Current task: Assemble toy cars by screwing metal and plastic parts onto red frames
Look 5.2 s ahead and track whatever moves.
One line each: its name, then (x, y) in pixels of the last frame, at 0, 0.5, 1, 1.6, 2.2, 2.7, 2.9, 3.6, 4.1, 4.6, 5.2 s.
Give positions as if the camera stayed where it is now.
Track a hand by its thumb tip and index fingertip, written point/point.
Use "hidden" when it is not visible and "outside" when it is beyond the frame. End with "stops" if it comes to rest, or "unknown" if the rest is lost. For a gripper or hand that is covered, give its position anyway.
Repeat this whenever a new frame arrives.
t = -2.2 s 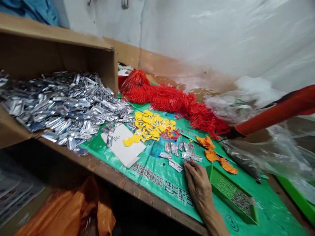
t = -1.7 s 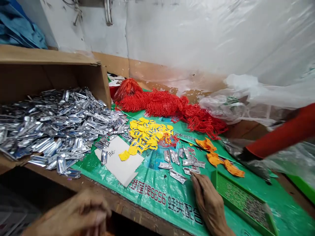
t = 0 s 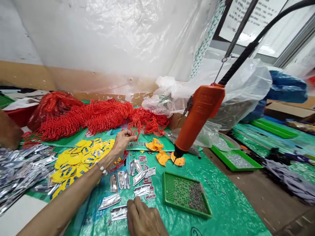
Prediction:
red plastic lattice frame: (134, 131) (122, 212) outside outside outside outside outside outside outside outside outside
silver toy car panel: hidden (145, 229) outside outside outside outside outside outside outside outside outside
left hand: (137, 133)/(136, 133) outside/(123, 235) outside outside outside outside outside outside outside outside/(126, 214) outside/(131, 220)
right hand: (135, 209)/(129, 206) (146, 213)/(143, 203) outside/(157, 231) outside/(155, 231) outside/(168, 228) outside outside outside outside outside outside

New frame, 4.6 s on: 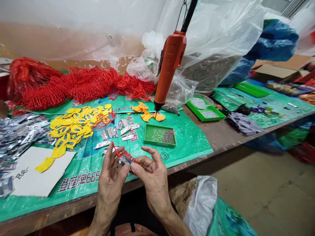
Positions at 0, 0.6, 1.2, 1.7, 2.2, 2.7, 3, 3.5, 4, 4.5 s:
red plastic lattice frame: (123, 157) (124, 162) (130, 148) (125, 157) (133, 158) stops
silver toy car panel: (126, 161) (126, 164) (125, 163) (127, 166) (131, 166) (131, 165) (130, 166) (131, 165) (131, 165) (128, 166)
left hand: (125, 161)/(112, 144) (129, 164)/(116, 147) (123, 163)/(119, 158) (125, 160)/(122, 158) (126, 160)/(128, 160) (126, 159)/(127, 160) (126, 159)/(127, 159) (126, 158)/(128, 159) (127, 159)/(127, 160) (130, 160)/(127, 157)
right hand: (134, 163)/(139, 152) (134, 169)/(131, 162) (134, 174)/(127, 164) (139, 173)/(141, 158) (140, 160)/(138, 163) (141, 160)/(138, 162) (141, 160)/(137, 162) (141, 160)/(138, 162) (140, 160)/(137, 162) (136, 161)/(139, 159)

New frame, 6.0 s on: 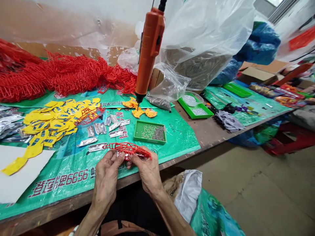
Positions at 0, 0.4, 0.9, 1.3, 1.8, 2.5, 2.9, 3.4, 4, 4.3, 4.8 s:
silver toy car panel: (125, 157) (126, 155) (128, 155) (131, 159) (119, 149) (125, 148) (128, 149) stops
orange electric screwdriver: (149, 54) (149, 54) (149, 54) (149, 54) (149, 54) (154, 45) (166, 72) (169, 77) (164, 79) stops
left hand: (127, 152)/(125, 151) (125, 150)/(122, 150) (121, 158)/(114, 146) (124, 162)/(133, 156) (124, 149)/(121, 146) (130, 148)/(126, 145) (133, 147)/(128, 150) (132, 151)/(127, 155) (132, 150)/(127, 155) stops
right hand: (129, 153)/(131, 154) (133, 150)/(129, 152) (135, 149)/(134, 153) (135, 146)/(134, 143) (150, 99)/(166, 86) (135, 73)/(141, 64) (143, 93)/(151, 85) (143, 100)/(151, 99) (140, 103)/(149, 101) stops

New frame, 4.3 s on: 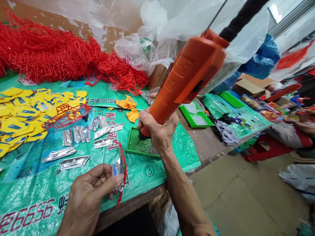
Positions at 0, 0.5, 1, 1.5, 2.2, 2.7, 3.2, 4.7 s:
red plastic lattice frame: (124, 173) (124, 172) (128, 169) (128, 168) (126, 169) (126, 169) (127, 123) (121, 167)
silver toy car panel: (118, 173) (118, 172) (124, 164) (127, 160) (127, 161) (126, 161) hidden (117, 166)
orange electric screwdriver: (181, 82) (177, 83) (232, 48) (247, 62) (228, 68) (234, 64) (264, 38) (199, 78)
left hand: (122, 174)/(115, 179) (124, 174)/(116, 177) (130, 163)/(126, 165) (134, 163)/(130, 165) (134, 165)/(129, 167) (132, 162)/(123, 152) (136, 147)/(136, 140) (117, 161)/(117, 150)
right hand: (140, 113)/(150, 107) (139, 111)/(151, 109) (162, 93)/(174, 99) (154, 104)/(159, 126) (142, 110)/(157, 129) (147, 106)/(160, 124) (168, 86)/(190, 89) (147, 112)/(158, 105)

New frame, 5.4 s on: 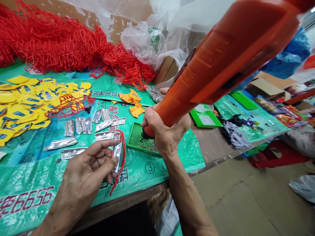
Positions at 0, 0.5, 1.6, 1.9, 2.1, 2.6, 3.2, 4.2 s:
left hand: (120, 154)/(117, 143) (120, 154)/(118, 142) (117, 154)/(119, 141) (117, 155)/(119, 141) (116, 156)/(120, 142) (122, 158)/(121, 149) (121, 157)/(120, 149) (125, 158)/(122, 157)

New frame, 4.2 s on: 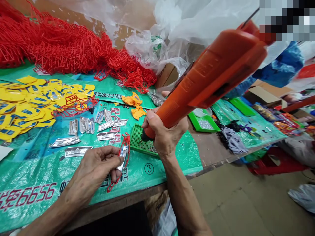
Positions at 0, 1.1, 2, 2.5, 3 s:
red plastic lattice frame: (124, 161) (122, 160) (118, 162) (119, 162) (113, 167)
left hand: (126, 157)/(123, 157) (124, 154)/(122, 155) (122, 154)/(120, 161) (123, 156)/(121, 161) (119, 156)/(117, 165)
right hand: (147, 112)/(160, 109) (145, 111)/(158, 107) (125, 117)/(142, 118) (117, 122)/(134, 122) (88, 138)/(114, 133)

